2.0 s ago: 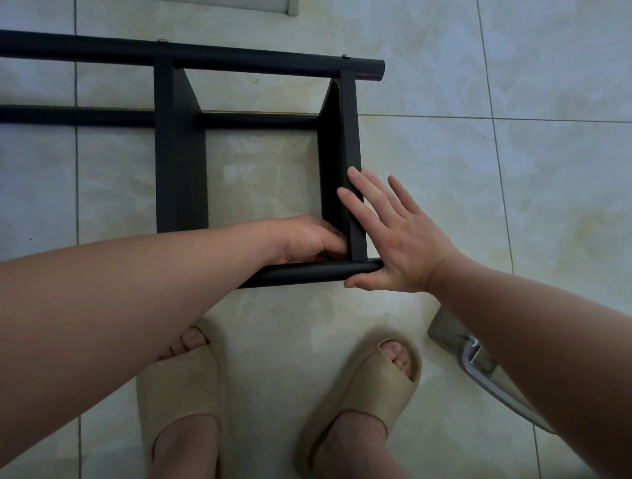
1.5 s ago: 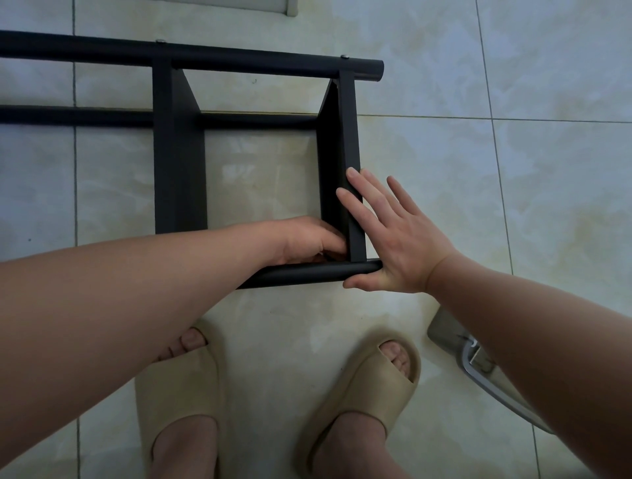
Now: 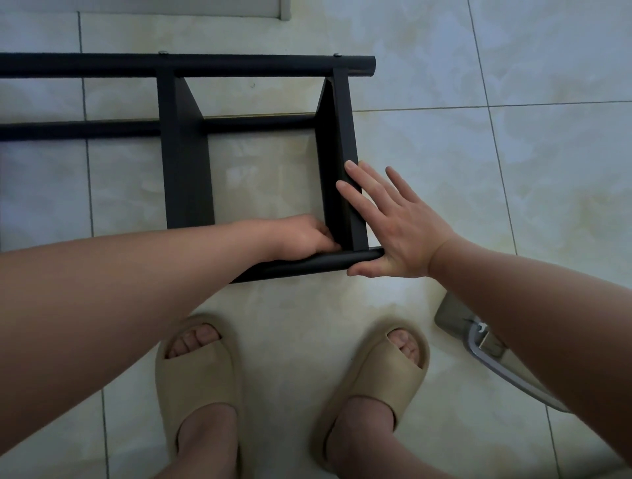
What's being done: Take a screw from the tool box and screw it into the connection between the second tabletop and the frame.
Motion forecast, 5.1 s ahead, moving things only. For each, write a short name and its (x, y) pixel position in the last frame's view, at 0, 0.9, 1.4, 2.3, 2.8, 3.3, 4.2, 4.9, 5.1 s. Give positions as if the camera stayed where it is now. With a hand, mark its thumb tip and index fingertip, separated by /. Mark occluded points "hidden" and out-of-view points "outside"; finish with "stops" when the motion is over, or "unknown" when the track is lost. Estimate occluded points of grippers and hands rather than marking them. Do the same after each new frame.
black tiered shelf rack: (193, 161) (93, 252) (109, 277) (192, 131) (192, 131) (192, 131) (192, 131) (192, 131) outside
left hand: (337, 247)/(335, 256) (277, 216)/(232, 200) (284, 175)/(261, 171) (340, 118)/(317, 21) outside/(619, 219) (481, 368)/(503, 338) (470, 353)/(467, 335) (567, 319)/(546, 280) (548, 351)/(514, 321)
right hand: (343, 266)/(344, 181) (380, 253)/(384, 145) (373, 233)/(402, 129) (427, 226)/(448, 139) outside (559, 345)/(541, 324) (485, 338)/(481, 330) outside outside

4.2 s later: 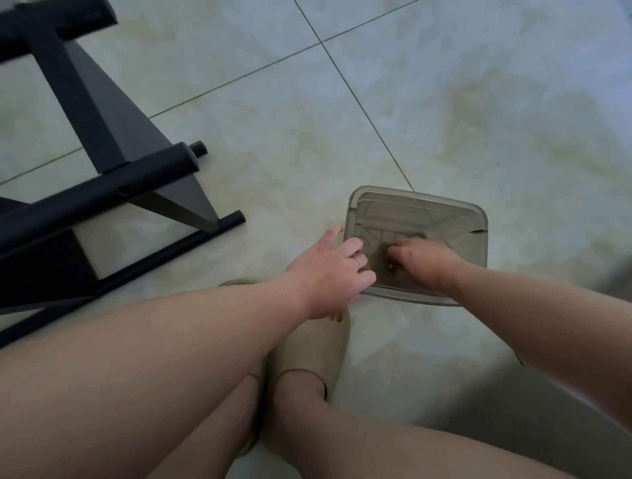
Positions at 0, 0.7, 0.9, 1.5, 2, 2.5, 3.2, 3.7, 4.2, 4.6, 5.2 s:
black tiered shelf rack: (89, 188) (89, 188) outside outside outside outside outside outside outside outside outside
silver screw: hidden (366, 164) (151, 220) (115, 203) (104, 184) (104, 200) (114, 196) hidden hidden hidden (127, 193)
left hand: (359, 289)/(356, 273) (205, 238)/(216, 204) outside outside (82, 129)/(101, 190) (92, 153)/(125, 189) (103, 157)/(135, 201) (106, 157)/(135, 205) (105, 158)/(135, 209) (105, 161)/(131, 213) (80, 150)/(80, 173)
right hand: (394, 265)/(393, 259) (390, 144)/(383, 149) unknown

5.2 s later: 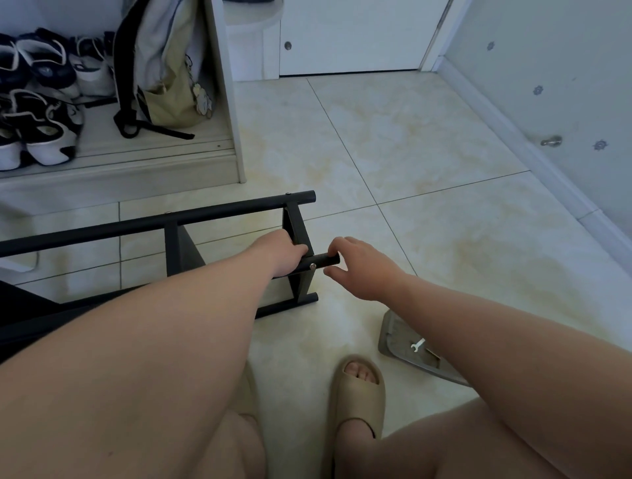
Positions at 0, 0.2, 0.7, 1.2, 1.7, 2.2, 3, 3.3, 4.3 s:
black tiered shelf rack: (180, 261) (167, 265) (167, 265) (167, 265) (167, 265) (167, 265) (167, 265) (118, 283) (161, 317)
small metal nut: hidden (444, 346) (444, 346) hidden hidden hidden (284, 278) hidden hidden
left hand: (302, 247)/(289, 254) (334, 227)/(327, 218) (406, 326)/(412, 319) (402, 356)/(400, 352) (402, 359)/(400, 352) (388, 303)/(380, 306) (288, 261)/(310, 276) (244, 264)/(268, 259) (269, 334)/(275, 339)
right hand: (325, 266)/(332, 257) (373, 281)/(376, 264) (460, 338)/(453, 336) (449, 352)/(442, 353) (442, 349)/(435, 345) (447, 310)/(435, 309) (326, 253)/(320, 254) (329, 267)/(327, 252) (312, 365)/(338, 355)

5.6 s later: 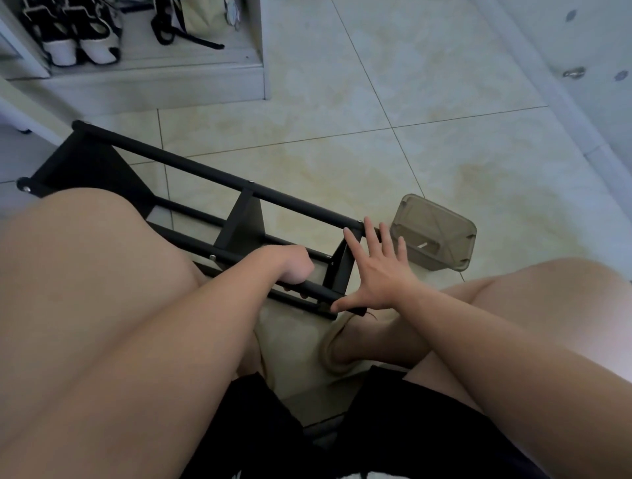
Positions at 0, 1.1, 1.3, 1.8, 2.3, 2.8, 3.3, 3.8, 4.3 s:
black tiered shelf rack: (217, 227) (242, 221) stops
left hand: (300, 269)/(295, 278) (324, 285)/(329, 287) (325, 285)/(332, 286) (322, 285)/(328, 289) (327, 282)/(327, 288) (322, 287)/(324, 290) (328, 289)/(327, 293) stops

